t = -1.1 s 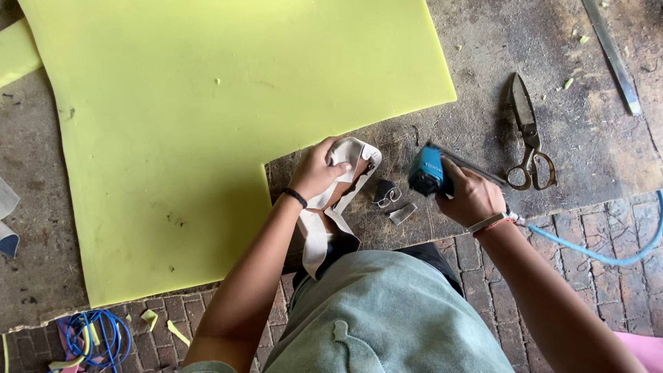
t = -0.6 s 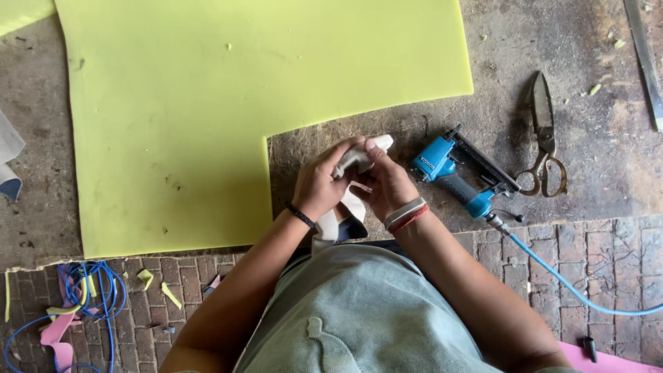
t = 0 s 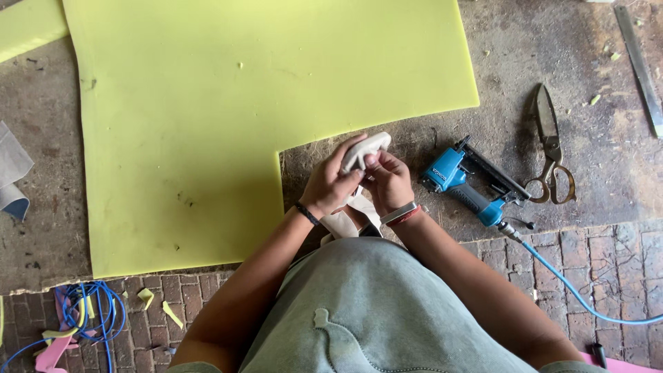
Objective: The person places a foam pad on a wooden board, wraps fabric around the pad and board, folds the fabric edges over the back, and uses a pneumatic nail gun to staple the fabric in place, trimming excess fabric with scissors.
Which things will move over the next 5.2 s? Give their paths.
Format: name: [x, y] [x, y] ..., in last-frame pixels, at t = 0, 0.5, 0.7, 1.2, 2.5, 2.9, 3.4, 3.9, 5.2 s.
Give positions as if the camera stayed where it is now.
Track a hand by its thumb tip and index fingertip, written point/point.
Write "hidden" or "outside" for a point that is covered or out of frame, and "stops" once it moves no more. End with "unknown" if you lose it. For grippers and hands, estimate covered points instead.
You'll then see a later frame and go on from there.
fabric-wrapped angled wooden board: [354, 176] [351, 174] [354, 176] [363, 183] [355, 184] [329, 189] [335, 197] [335, 200] [326, 185]
blue pneumatic nail gun: [467, 180] [467, 180] [467, 180] [467, 180] [410, 193] [459, 164] [468, 164] stops
left hand: [358, 170]/[364, 134] [361, 158]/[353, 139] [364, 172]/[362, 140] [381, 166]/[383, 141] [365, 161]/[370, 133] [349, 154]/[349, 130] [360, 133]/[365, 154] [357, 144]/[365, 160] [337, 153]/[328, 138]
right hand: [373, 156]/[365, 157] [369, 152]/[364, 157] [366, 160]/[365, 162] [422, 176]/[435, 163] [391, 202]/[399, 178] [438, 174]/[468, 138] [355, 169]/[353, 172] [356, 186]/[351, 183] [423, 174]/[436, 155]

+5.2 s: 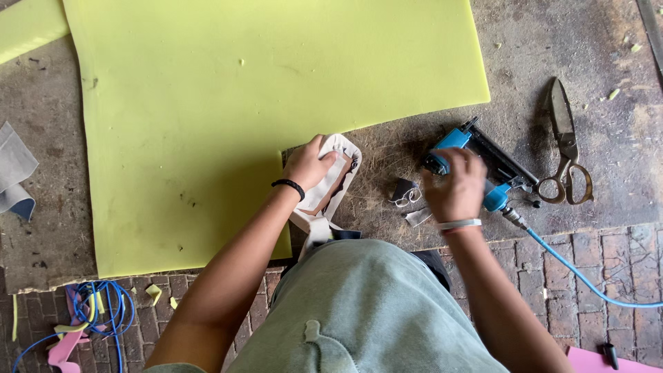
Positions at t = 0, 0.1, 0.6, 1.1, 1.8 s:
fabric-wrapped angled wooden board: [326, 186] [328, 187] [337, 190] [339, 187] [353, 190]
blue pneumatic nail gun: [473, 161] [470, 161] [378, 164] [411, 154] [464, 161]
left hand: [338, 153]/[328, 138] [338, 154]/[325, 143] [344, 151]/[328, 148] [347, 152]/[330, 143] [348, 153]/[362, 139]
right hand: [427, 175]/[441, 156] [444, 186]/[483, 151] [375, 181]/[389, 175] [399, 174]/[414, 157] [385, 141]/[371, 144]

